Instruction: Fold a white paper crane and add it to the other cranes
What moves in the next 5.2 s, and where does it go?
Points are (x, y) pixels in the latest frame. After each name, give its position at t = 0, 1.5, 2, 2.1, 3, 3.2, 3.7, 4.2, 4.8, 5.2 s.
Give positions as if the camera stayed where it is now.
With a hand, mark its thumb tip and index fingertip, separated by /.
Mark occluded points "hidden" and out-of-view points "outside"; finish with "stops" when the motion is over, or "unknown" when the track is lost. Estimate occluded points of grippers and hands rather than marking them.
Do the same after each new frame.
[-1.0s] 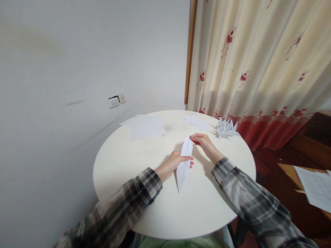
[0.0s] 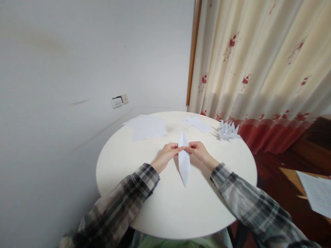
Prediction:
partly folded white paper crane: (184, 158) (185, 170) (185, 168) (185, 169) (183, 169) stops
left hand: (186, 147)/(185, 149) (180, 143)/(178, 143) (180, 142)/(180, 143) (180, 142)/(180, 143) (176, 142)/(175, 144) (177, 142)/(176, 142) (176, 142)/(176, 141) stops
right hand: (184, 148)/(189, 153) (182, 159)/(191, 161) (182, 156)/(191, 158) (182, 157)/(192, 158) (178, 155)/(179, 157) (177, 154)/(180, 157) (178, 155)/(182, 159) (178, 154)/(182, 158) (178, 152)/(180, 156) (178, 153)/(180, 156)

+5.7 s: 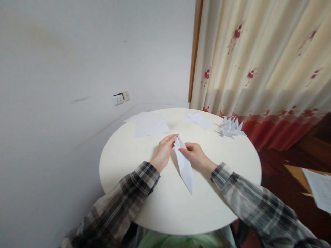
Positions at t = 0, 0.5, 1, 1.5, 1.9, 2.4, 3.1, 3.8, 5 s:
partly folded white paper crane: (184, 164) (184, 166) (185, 165) (185, 165) (185, 168) (190, 152) (188, 138) (191, 139) (188, 141)
left hand: (177, 137)/(178, 136) (174, 133)/(174, 133) (179, 137)/(181, 136) (178, 137)/(180, 135) (176, 135)/(178, 134) (191, 152)/(189, 156) (193, 157)/(190, 162) (187, 144)/(184, 132) (183, 142)/(187, 137)
right hand: (179, 150)/(181, 153) (178, 152)/(184, 156) (179, 150)/(182, 154) (178, 150)/(182, 154) (177, 154)/(182, 157) (190, 138)/(192, 143) (189, 138)/(193, 145) (193, 137)/(194, 134) (189, 140)/(188, 141)

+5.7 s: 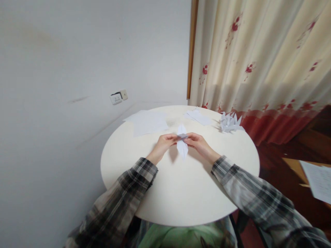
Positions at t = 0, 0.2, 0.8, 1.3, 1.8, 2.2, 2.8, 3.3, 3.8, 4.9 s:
partly folded white paper crane: (182, 141) (182, 141) (183, 142) (182, 144) (181, 146) (181, 150) (183, 138) (184, 128) (184, 129) (181, 131)
right hand: (185, 141)/(184, 138) (185, 139)/(186, 139) (185, 137)/(188, 140) (184, 138)/(189, 137) (182, 141)/(187, 142) (185, 138)/(190, 141) (187, 135)/(189, 136) (187, 135)/(187, 136) (187, 136)/(187, 138) (186, 137)/(193, 130)

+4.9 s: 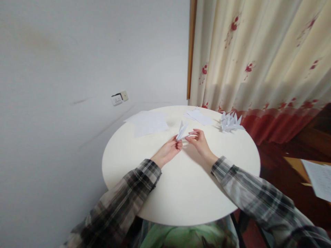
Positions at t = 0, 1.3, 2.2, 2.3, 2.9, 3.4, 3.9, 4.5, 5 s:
partly folded white paper crane: (182, 132) (180, 132) (184, 134) (183, 134) (184, 134) (181, 130) (181, 134) (178, 139) (179, 141)
left hand: (180, 140)/(181, 137) (183, 135)/(184, 143) (184, 136)/(184, 147) (184, 136)/(184, 147) (185, 137)/(184, 147) (182, 134)/(181, 144) (184, 136)/(183, 140) (185, 139)/(184, 134) (183, 135)/(184, 135)
right hand: (186, 137)/(193, 130) (185, 137)/(187, 139) (186, 137)/(189, 140) (186, 137)/(189, 140) (186, 136)/(189, 140) (181, 140)/(184, 145) (182, 143)/(188, 147) (181, 149)/(189, 150) (181, 151)/(187, 153)

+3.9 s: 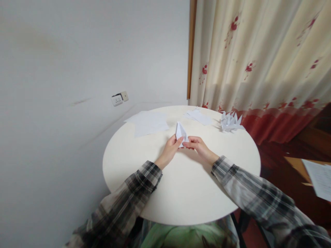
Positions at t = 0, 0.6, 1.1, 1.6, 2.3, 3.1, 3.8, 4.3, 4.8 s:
partly folded white paper crane: (181, 134) (179, 140) (179, 142) (178, 147) (185, 135) (181, 138) (185, 135) (188, 134) (186, 132)
left hand: (185, 137)/(183, 140) (186, 140)/(184, 135) (183, 136)/(185, 135) (176, 130)/(183, 136) (186, 140)/(184, 144) (180, 135)/(179, 139) (186, 139)/(180, 138) stops
right hand: (183, 144)/(189, 148) (181, 150)/(190, 151) (182, 152)/(188, 154) (181, 156)/(189, 156) (188, 137)/(192, 147) (185, 140)/(189, 148) (184, 140)/(184, 143) (185, 140)/(183, 135) (185, 140)/(188, 138)

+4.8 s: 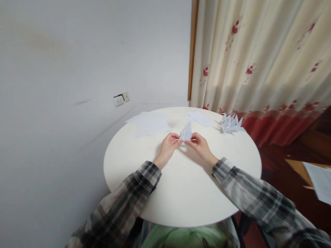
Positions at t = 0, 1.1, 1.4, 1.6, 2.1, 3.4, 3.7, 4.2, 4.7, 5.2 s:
partly folded white paper crane: (186, 133) (186, 142) (186, 142) (187, 141) (188, 142) (187, 150) (188, 151) (190, 151) (190, 150) (189, 147)
left hand: (184, 140)/(180, 138) (190, 150)/(186, 152) (190, 150)/(186, 153) (191, 148)/(187, 149) (190, 148)/(186, 150) (190, 150)/(185, 152) (190, 151)/(185, 153) (192, 155)/(189, 156) (194, 156)/(194, 154) (193, 159)/(190, 155)
right hand: (186, 141)/(188, 139) (184, 146)/(185, 146) (185, 144)/(186, 145) (185, 143)/(187, 143) (185, 145)/(186, 138) (189, 139)/(190, 130) (190, 137)/(190, 131) (191, 136)/(192, 130) (191, 136)/(192, 132) (192, 134)/(193, 130)

